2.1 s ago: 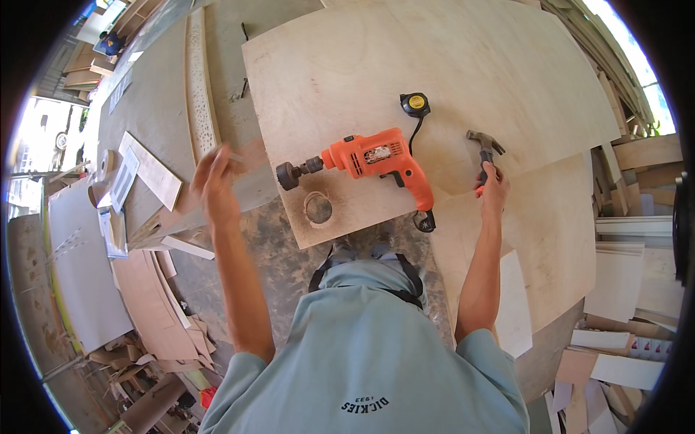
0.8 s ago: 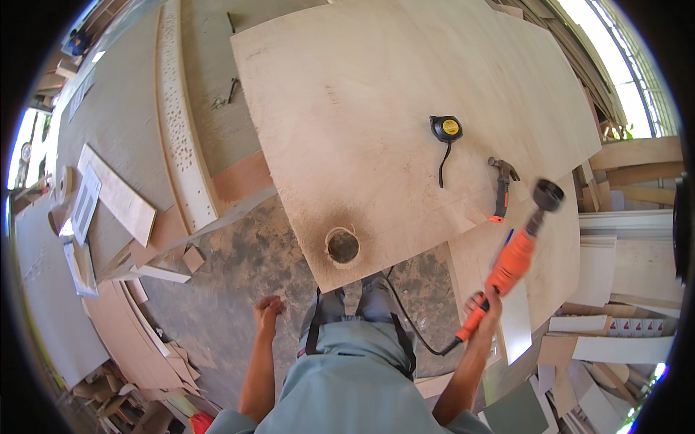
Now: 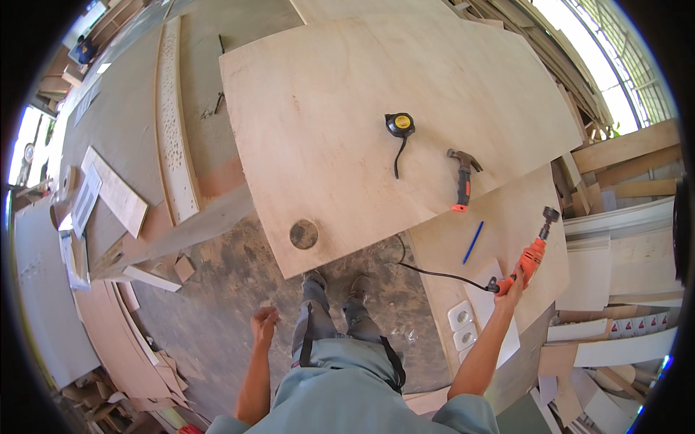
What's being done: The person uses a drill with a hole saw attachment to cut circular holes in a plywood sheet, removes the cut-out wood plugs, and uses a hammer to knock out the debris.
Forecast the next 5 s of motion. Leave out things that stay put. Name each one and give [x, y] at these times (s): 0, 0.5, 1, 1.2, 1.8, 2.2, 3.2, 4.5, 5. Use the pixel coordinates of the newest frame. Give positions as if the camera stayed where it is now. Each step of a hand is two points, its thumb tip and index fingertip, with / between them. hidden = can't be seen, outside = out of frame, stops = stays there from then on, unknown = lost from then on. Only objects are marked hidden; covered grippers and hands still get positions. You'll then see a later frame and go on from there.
orange drill with hole saw: [529, 261] [538, 254] [492, 268] [476, 275] [450, 265] [440, 252] [426, 244] [418, 240] [418, 241]
left hand: [274, 313]/[276, 311] [278, 283]/[282, 279] [278, 276]/[281, 272] [277, 285]/[283, 282] [426, 251]/[444, 246] [421, 243]/[443, 235] [418, 244]/[443, 233] [402, 238]/[441, 235] [401, 236]/[438, 232]
right hand: [519, 264]/[522, 270] [528, 280]/[517, 273] [492, 302]/[499, 275] [475, 308]/[485, 278] [465, 306]/[492, 269] [468, 299]/[493, 262] [466, 298]/[504, 260] [468, 296]/[494, 260] [471, 298]/[501, 257]

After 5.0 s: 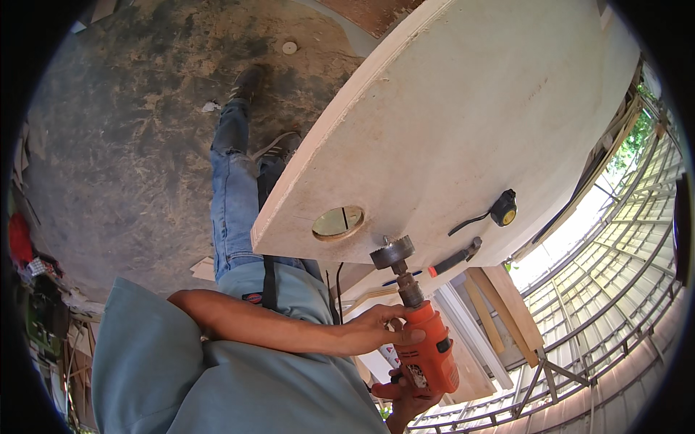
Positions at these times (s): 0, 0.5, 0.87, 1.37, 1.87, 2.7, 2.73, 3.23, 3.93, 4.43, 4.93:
orange drill with hole saw: [428, 350] [429, 359] [420, 362] [415, 358] [412, 360] [410, 360] [410, 360] [408, 359] [406, 359] [406, 358] [402, 353]
left hand: [423, 336]/[427, 321] [409, 341]/[428, 329] [405, 328]/[423, 329] [426, 323]/[430, 339] [419, 323]/[423, 340] [417, 320]/[420, 341] [417, 320]/[421, 341] [415, 321]/[419, 341] [412, 320]/[417, 340] [415, 318]/[416, 338] [408, 312]/[413, 331]
right hand: [401, 375]/[432, 362] [405, 385]/[438, 368] [389, 400]/[441, 372] [381, 406]/[435, 367] [381, 407]/[439, 366] [379, 405]/[438, 366] [379, 405]/[438, 366] [377, 405]/[437, 366] [374, 404]/[434, 365] [374, 404]/[433, 364] [373, 405]/[428, 359]

